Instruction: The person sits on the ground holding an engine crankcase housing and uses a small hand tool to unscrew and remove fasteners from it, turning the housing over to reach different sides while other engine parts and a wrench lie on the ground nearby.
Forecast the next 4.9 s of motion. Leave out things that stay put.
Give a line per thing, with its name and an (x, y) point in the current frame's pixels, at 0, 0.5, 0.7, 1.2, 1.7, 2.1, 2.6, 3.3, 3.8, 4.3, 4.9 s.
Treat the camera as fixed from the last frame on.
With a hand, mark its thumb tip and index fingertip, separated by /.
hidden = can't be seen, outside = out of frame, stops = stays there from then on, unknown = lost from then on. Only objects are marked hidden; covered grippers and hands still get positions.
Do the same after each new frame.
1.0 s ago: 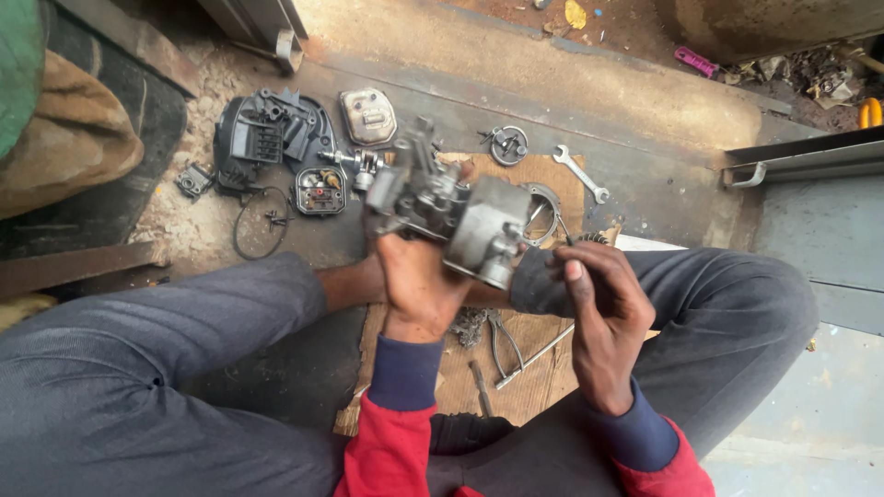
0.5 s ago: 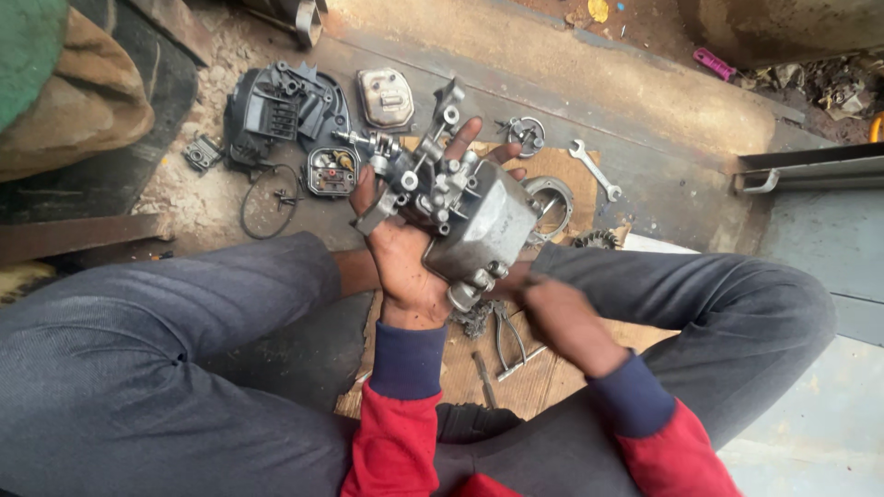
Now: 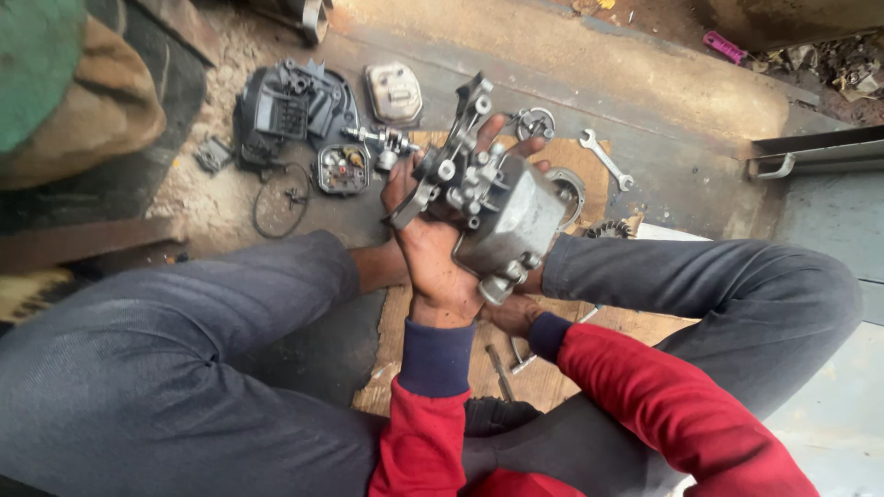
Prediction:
grey metal crankcase housing: (483, 196) (500, 198) (496, 203) (498, 193) (502, 209) (512, 201) (521, 212) (515, 208) (509, 202) stops
small thin screwdriver: hidden hidden hidden (594, 237) (588, 257) (583, 275) (575, 301) (579, 296) (553, 298) (551, 286) (552, 276)
left hand: (396, 164)/(500, 119) (411, 169)/(513, 124) (403, 164)/(512, 126) (411, 155)/(424, 136) (467, 187)/(450, 156) (467, 204)/(420, 135) (419, 157)/(430, 162) (422, 155)/(422, 152) (453, 205)/(424, 150) (427, 169)/(429, 163) (439, 167)/(429, 148)
right hand: (467, 310)/(461, 305) (478, 311)/(457, 296) (493, 319)/(485, 316) (604, 230)/(594, 206) (554, 260)/(551, 239) (568, 262)/(567, 239) (585, 300)/(592, 295) (589, 297)/(593, 291) (555, 305)/(570, 305) (554, 297)/(564, 293) (556, 288)/(566, 285)

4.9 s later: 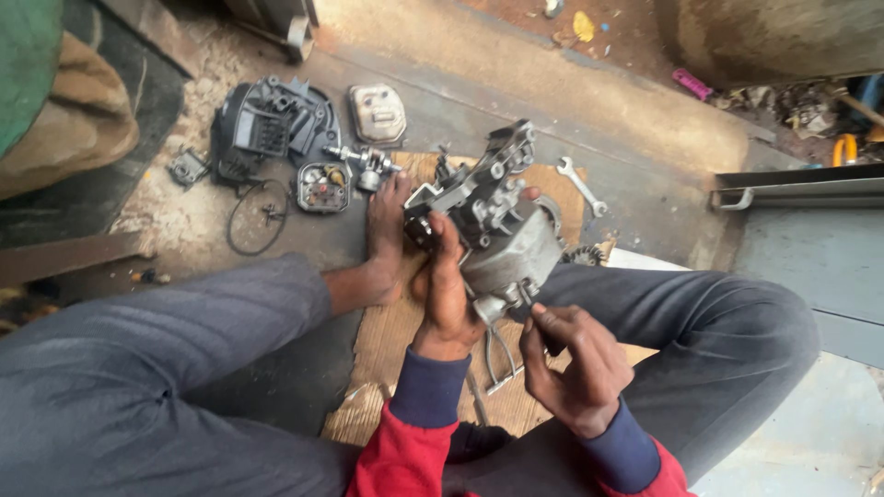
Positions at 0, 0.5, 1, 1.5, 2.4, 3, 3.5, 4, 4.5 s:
small thin screwdriver: (530, 304) (531, 301) (540, 302) (545, 298) (520, 315) (517, 320) (516, 311) (517, 310) (520, 300)
left hand: (421, 188)/(411, 168) (437, 203)/(446, 186) (438, 209)/(511, 186) (437, 211)/(511, 188) (413, 210)/(525, 196) (400, 218)/(506, 187) (403, 217)/(507, 185) (445, 200)/(508, 186) (453, 205)/(517, 190)
right hand: (533, 315)/(544, 314) (534, 312)/(543, 311) (543, 312)/(550, 311) (550, 310)/(557, 310) (524, 325)/(535, 325) (521, 329)/(536, 330) (521, 318)/(528, 322) (529, 321)/(536, 315) (530, 307)/(535, 299)

